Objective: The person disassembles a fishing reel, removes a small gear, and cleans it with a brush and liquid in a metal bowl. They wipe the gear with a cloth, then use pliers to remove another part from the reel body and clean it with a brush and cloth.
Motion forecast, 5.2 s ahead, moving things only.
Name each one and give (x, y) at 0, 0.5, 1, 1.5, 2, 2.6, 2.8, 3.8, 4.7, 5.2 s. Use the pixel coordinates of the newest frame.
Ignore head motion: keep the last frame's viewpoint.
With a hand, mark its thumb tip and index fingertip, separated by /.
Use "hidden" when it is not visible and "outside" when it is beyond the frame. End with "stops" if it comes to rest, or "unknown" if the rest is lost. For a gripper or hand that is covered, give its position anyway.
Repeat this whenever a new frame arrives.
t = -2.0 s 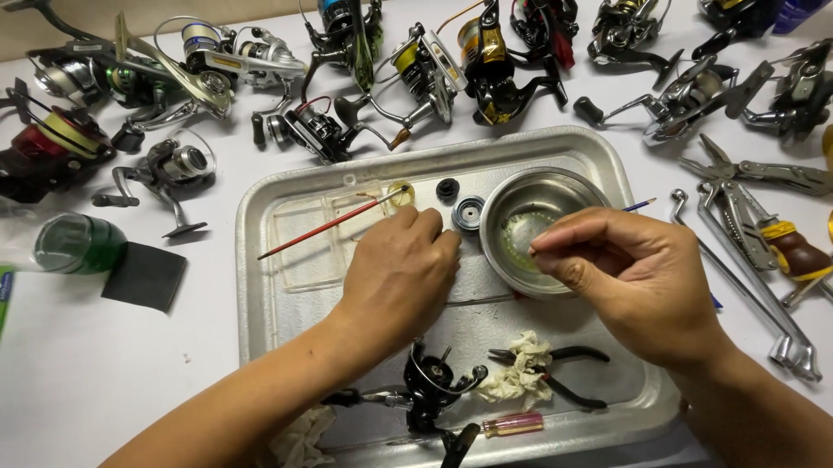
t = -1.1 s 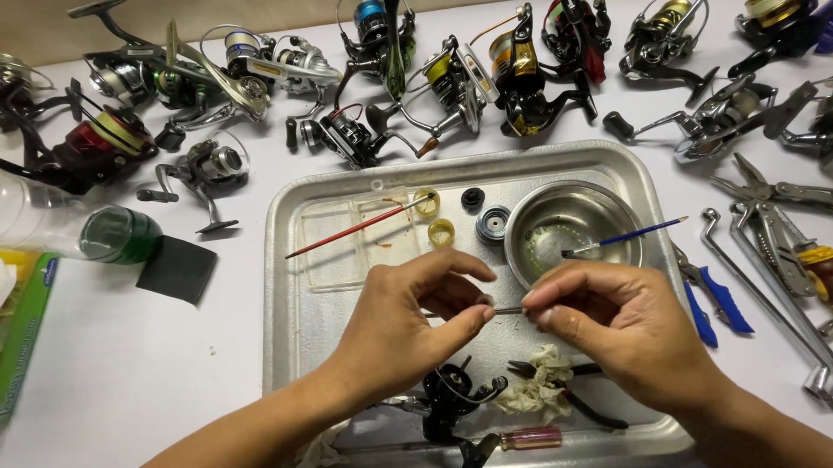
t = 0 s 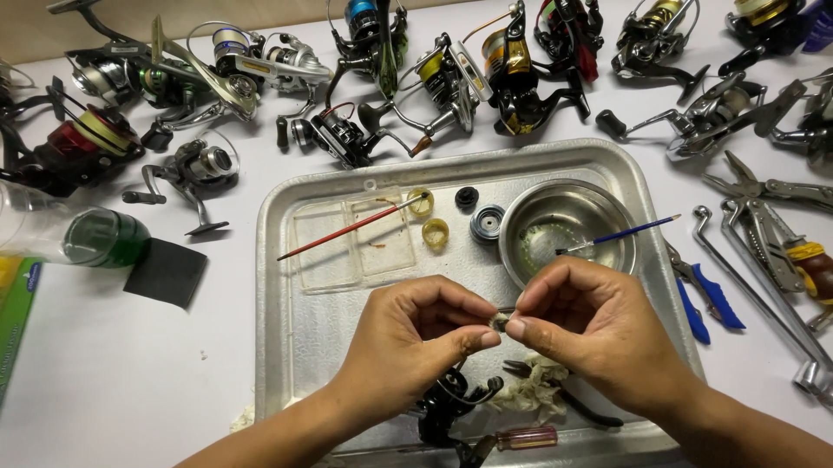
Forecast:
black spinning reel body with silver crank: (445, 408) (445, 408) (445, 408) (445, 408) (445, 408) (445, 408) (445, 408) (445, 408) (426, 376) (426, 364)
small grey round gear: (500, 321) (498, 319) (501, 317) (504, 324) (496, 321) (467, 270) (463, 258) (458, 254) stops
left hand: (500, 337)/(493, 321) (504, 336)/(488, 320) (506, 337)/(491, 323) (508, 344)/(495, 331) (497, 335)/(473, 330) (431, 319)/(420, 295) (383, 337)/(374, 315) (369, 463)/(391, 458) (394, 372)/(429, 358) (401, 352)/(429, 333)
right hand: (508, 329)/(524, 316) (502, 331)/(513, 320) (505, 324)/(519, 318) (509, 329)/(503, 301) (505, 330)/(494, 324) (466, 282)/(468, 270) (464, 262)/(474, 251) (468, 263)/(466, 238) (462, 462)/(456, 438) (528, 440)/(519, 386)

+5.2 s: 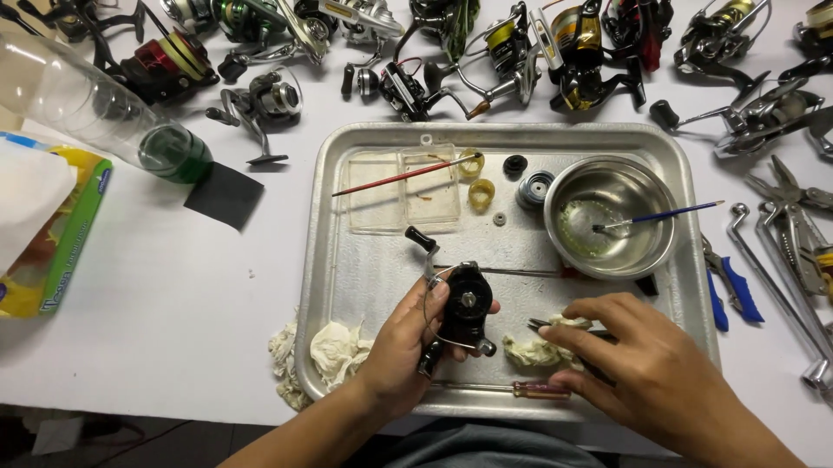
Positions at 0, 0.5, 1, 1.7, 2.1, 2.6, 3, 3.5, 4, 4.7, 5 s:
black spinning reel body with silver crank: (461, 306) (459, 310) (457, 307) (437, 319) (432, 314) (442, 314) (455, 307) (450, 298) (455, 321) (461, 347) (460, 345)
crumpled stained tissue: (540, 346) (568, 372) (583, 362) (589, 363) (594, 378) stops
silver offset ring wrench: (800, 282) (800, 282) (800, 282) (800, 282) (800, 282) (797, 281) (736, 310) (658, 346) (579, 356) (580, 355) (579, 345)
small metal rotor nut: (469, 299) (468, 303) (466, 302) (445, 317) (437, 312) (449, 311) (464, 302) (457, 287) (467, 312) hidden hidden
left hand: (445, 286)/(469, 277) (446, 288)/(462, 278) (443, 286)/(457, 279) (428, 282)/(451, 298) (424, 284)/(449, 286) (435, 289)/(458, 291) (442, 285)/(453, 290) (433, 278)/(433, 277) (444, 284)/(441, 295) (473, 301)/(494, 314) (469, 296)/(501, 310)
right hand: (551, 380)/(550, 332) (587, 374)/(576, 369) (581, 376)/(577, 366) (623, 391)/(624, 367) outside (800, 291)/(810, 294) (792, 295)/(786, 290) (668, 366)/(638, 351) (581, 368)/(560, 350) (589, 361)/(566, 352) (585, 347)/(565, 346)

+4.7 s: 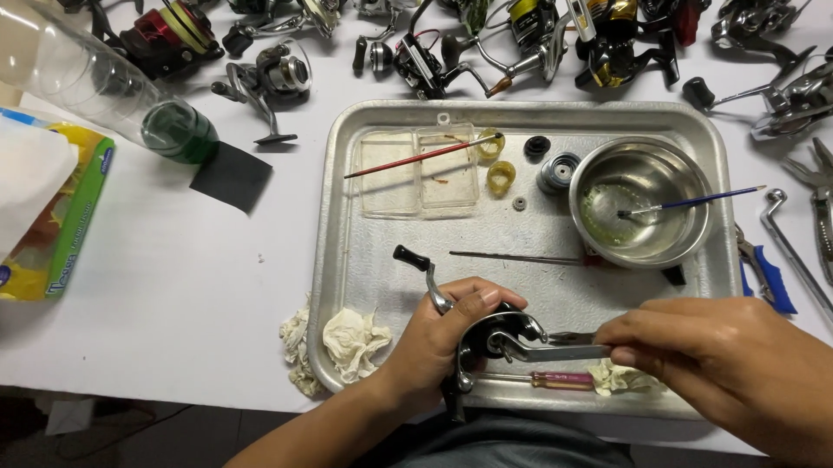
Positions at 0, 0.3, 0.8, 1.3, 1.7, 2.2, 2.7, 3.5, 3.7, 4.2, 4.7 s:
black spinning reel body with silver crank: (484, 341) (483, 339) (480, 334) (474, 326) (474, 332) (476, 331) (482, 339) (480, 342) (480, 342) (479, 343) (488, 342)
silver offset ring wrench: (612, 351) (610, 340) (607, 337) (596, 336) (597, 345) (601, 344) (608, 349) (606, 359) (606, 360) (604, 365) (617, 359)
left hand: (500, 293)/(521, 307) (496, 288)/(529, 303) (488, 283)/(526, 305) (471, 276)/(503, 290) (472, 286)/(503, 296) (472, 283)/(504, 294) (492, 286)/(507, 300) (484, 291)/(505, 301) (483, 292)/(505, 300) (479, 292)/(503, 302) (490, 291)/(530, 290)
right hand: (623, 358)/(596, 347) (619, 343)/(595, 341) (610, 341)/(591, 337) (595, 345)/(576, 331) (593, 351)/(580, 347) (598, 355)/(584, 348) (607, 359)/(589, 344) (606, 368)/(591, 349) (609, 373)/(591, 349) (603, 374)/(588, 353) (618, 367)/(603, 359)

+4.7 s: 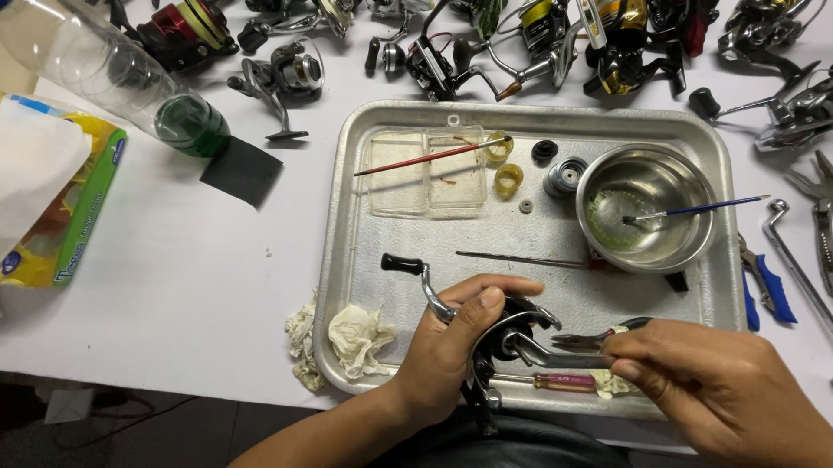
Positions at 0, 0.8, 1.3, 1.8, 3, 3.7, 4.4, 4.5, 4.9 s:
black spinning reel body with silver crank: (496, 341) (494, 351) (495, 347) (495, 346) (488, 351) (488, 356) (493, 349) (493, 347) (492, 330)
silver offset ring wrench: (622, 361) (624, 363) (627, 359) (630, 356) (627, 356) (627, 360) (627, 346) (628, 343) (628, 335)
left hand: (500, 291)/(538, 291) (517, 296)/(526, 313) (520, 289)/(524, 307) (522, 289)/(511, 312) (523, 298)/(511, 315) (539, 316)/(519, 339) (537, 298)/(519, 323) (537, 297)/(518, 321) (519, 268)/(519, 293)
right hand: (624, 370)/(608, 362) (622, 370)/(605, 356) (623, 369)/(604, 352) (625, 367)/(606, 348) (624, 366)/(603, 349) (628, 364)/(609, 345) (628, 352)/(612, 340) (627, 350)/(612, 336) (625, 339)/(613, 339)

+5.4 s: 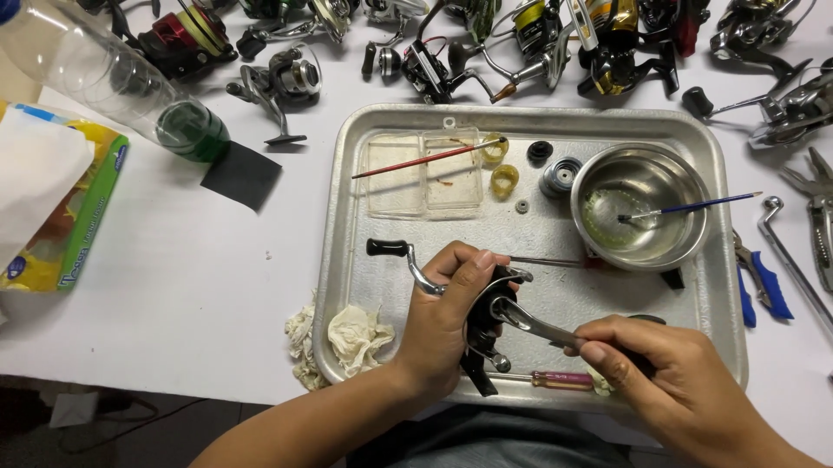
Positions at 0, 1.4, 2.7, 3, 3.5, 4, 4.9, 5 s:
black spinning reel body with silver crank: (485, 316) (500, 335) (494, 307) (498, 300) (493, 299) (498, 300) stops
silver offset ring wrench: (601, 351) (637, 341) (803, 278) stops
left hand: (489, 255)/(498, 271) (524, 290)/(516, 308) (493, 273)/(488, 276) (489, 280)/(486, 273) (486, 279)/(480, 274) (493, 282)/(487, 276) stops
right hand: (587, 350)/(570, 350) (638, 344)/(623, 329) (795, 281)/(795, 264) (556, 314)/(562, 290) (519, 282)/(519, 277) (522, 287)/(534, 279) (530, 292)/(524, 283) (524, 292)/(531, 273)

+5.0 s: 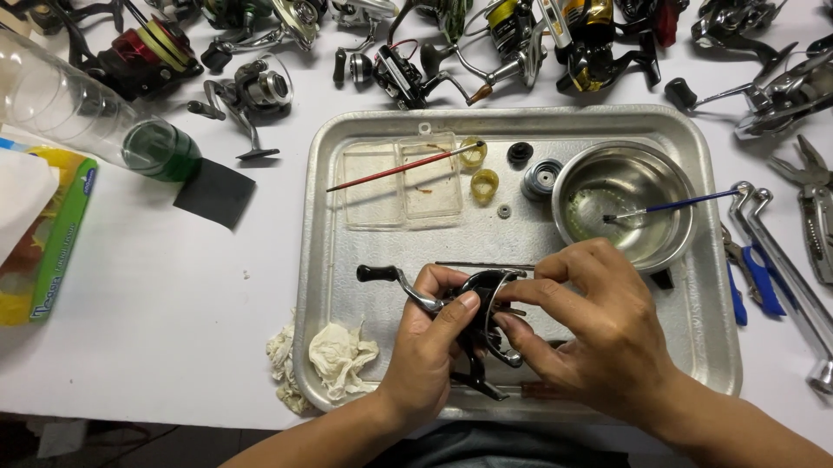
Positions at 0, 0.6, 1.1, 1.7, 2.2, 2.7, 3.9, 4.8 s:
black spinning reel body with silver crank: (479, 313) (479, 316) (479, 317) (481, 317) (482, 318) (484, 319) (385, 321) (447, 357)
left hand: (471, 297)/(465, 289) (471, 298)/(466, 292) (472, 300)/(466, 293) (473, 301)/(467, 292) (474, 302)/(469, 293) (480, 300)/(472, 295) (355, 300)/(370, 300) (431, 295)/(455, 315)
right hand: (499, 309)/(505, 289) (498, 316)/(505, 292) (502, 331)/(497, 305) (502, 332)/(500, 303) (498, 317)/(510, 299) (512, 321)/(520, 310) (483, 245)/(497, 238) (457, 375)/(440, 325)

